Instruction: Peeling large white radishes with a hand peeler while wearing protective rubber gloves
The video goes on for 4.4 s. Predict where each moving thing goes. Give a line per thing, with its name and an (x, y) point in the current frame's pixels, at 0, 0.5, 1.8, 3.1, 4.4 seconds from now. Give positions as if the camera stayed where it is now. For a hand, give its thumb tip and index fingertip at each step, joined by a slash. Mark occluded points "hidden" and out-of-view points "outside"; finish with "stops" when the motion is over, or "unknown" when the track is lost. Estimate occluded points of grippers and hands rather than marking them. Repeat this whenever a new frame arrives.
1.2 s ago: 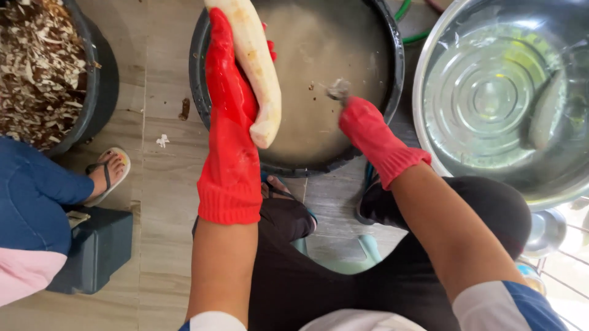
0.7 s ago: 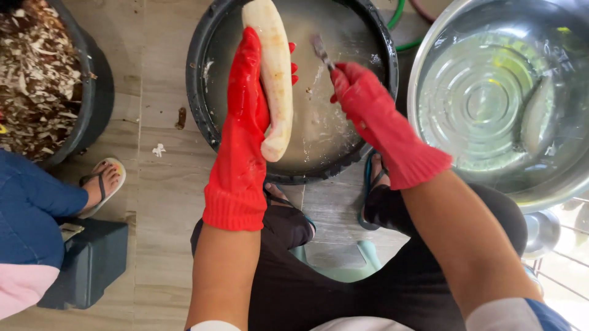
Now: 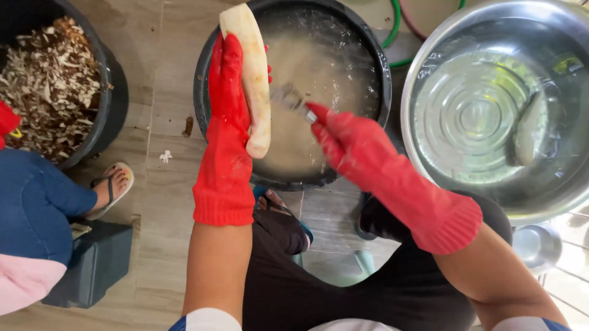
long curved white radish: (256, 78) (264, 83) (300, 96) (304, 100) (284, 139)
metal hand peeler: (303, 109) (297, 116) (326, 55) (330, 59) (335, 96)
left hand: (253, 55)/(260, 41) (251, 45)/(242, 27) (285, 58)/(284, 37) (294, 63)/(296, 51) (261, 110)/(267, 104)
right hand: (332, 105)/(322, 91) (327, 114)/(318, 102) (338, 86)/(336, 54) (342, 86)/(341, 54) (346, 121)/(347, 103)

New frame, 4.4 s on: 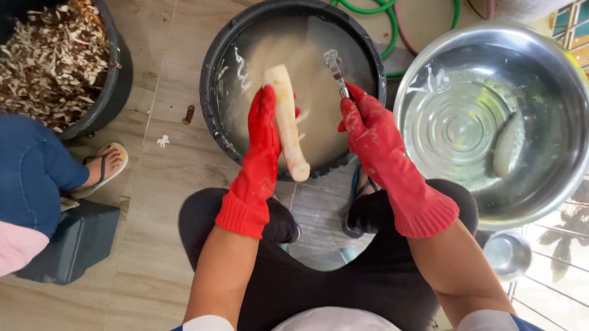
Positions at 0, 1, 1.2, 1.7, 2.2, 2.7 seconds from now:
long curved white radish: (286, 121) (301, 122) (299, 118) (303, 115) (312, 121) (306, 116)
metal hand peeler: (339, 79) (326, 80) (319, 77) (326, 78) (307, 109) (308, 112)
left hand: (268, 90)/(274, 88) (287, 83)/(292, 76) (286, 78)/(288, 72) (289, 89)/(297, 79) (319, 91)/(306, 82) (306, 93)/(302, 88)
right hand: (347, 102)/(348, 89) (334, 100)/(333, 78) (333, 92)/(330, 74) (337, 95)/(335, 75) (315, 127)/(319, 103) (375, 72)/(375, 49)

